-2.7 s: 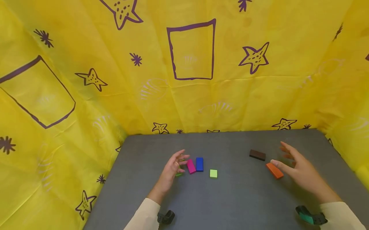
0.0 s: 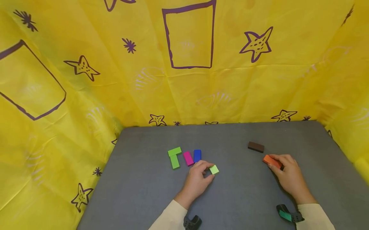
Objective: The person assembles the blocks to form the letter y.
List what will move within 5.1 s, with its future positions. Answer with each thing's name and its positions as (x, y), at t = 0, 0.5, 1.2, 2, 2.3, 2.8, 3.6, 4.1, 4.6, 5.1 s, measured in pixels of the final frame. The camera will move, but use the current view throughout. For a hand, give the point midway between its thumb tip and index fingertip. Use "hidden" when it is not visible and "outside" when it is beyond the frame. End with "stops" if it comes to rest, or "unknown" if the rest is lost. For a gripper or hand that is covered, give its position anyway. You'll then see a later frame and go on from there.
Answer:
orange block: (272, 162) (270, 160) (251, 162) (232, 164) (227, 163) (222, 164) (222, 162) (223, 161) stops
left hand: (213, 172) (213, 172) (212, 172) (213, 173) (213, 173) (213, 174) (214, 174) (214, 173) (218, 175) (223, 183)
right hand: (269, 162) (268, 160) (248, 162) (227, 166) (225, 165) (220, 165) (219, 164) (224, 160) (235, 158) (255, 149)

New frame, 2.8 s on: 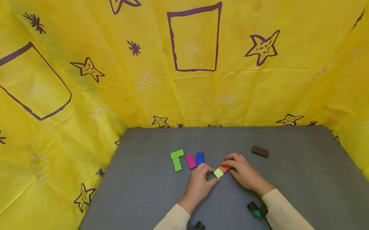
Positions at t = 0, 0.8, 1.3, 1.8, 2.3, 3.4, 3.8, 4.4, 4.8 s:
dark brown block: (260, 151) (260, 151) (260, 151) (260, 151) (260, 151) (264, 149) (260, 148) (249, 152) (244, 154)
left hand: (216, 178) (217, 178) (217, 177) (221, 179) (226, 188) stops
right hand: (223, 169) (222, 168) (228, 164) (238, 162) (259, 153) (264, 149) (261, 149) (249, 152) (243, 155)

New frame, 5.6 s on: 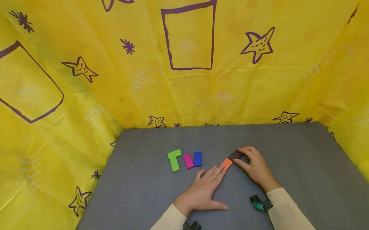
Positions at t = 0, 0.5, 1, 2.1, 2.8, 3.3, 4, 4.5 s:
right hand: (235, 156) (235, 156) (235, 156) (228, 166) (223, 181) (220, 187) stops

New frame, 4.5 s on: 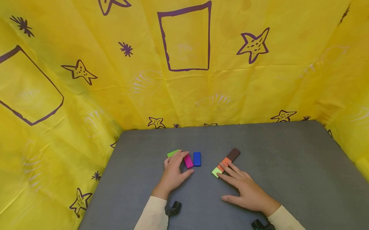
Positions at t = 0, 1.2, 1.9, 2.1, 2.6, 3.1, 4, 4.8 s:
pink block: (189, 162) (187, 158) (189, 157) (189, 158) (193, 157) (197, 156) (208, 157) (212, 160)
left hand: (189, 163) (187, 159) (187, 158) (188, 159) (192, 159) (197, 157) (208, 159) (210, 160)

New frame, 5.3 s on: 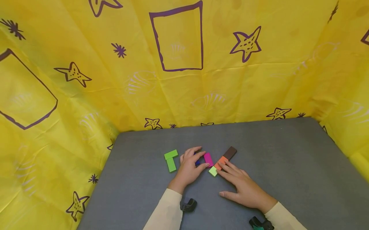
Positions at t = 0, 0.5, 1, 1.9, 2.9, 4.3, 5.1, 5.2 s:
blue block: (198, 162) (198, 162) (198, 162) (196, 158) (197, 151) (204, 143) stops
left hand: (206, 159) (206, 159) (199, 159) (196, 157) (195, 152) (202, 142) stops
right hand: (216, 183) (216, 180) (211, 178) (210, 179) unknown

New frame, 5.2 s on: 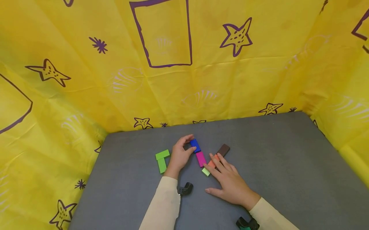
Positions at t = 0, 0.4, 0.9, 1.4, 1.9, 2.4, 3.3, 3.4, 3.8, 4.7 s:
left hand: (192, 141) (194, 143) (194, 142) (178, 134) (167, 133) (154, 137) (141, 154) (141, 154) (148, 158) (156, 164)

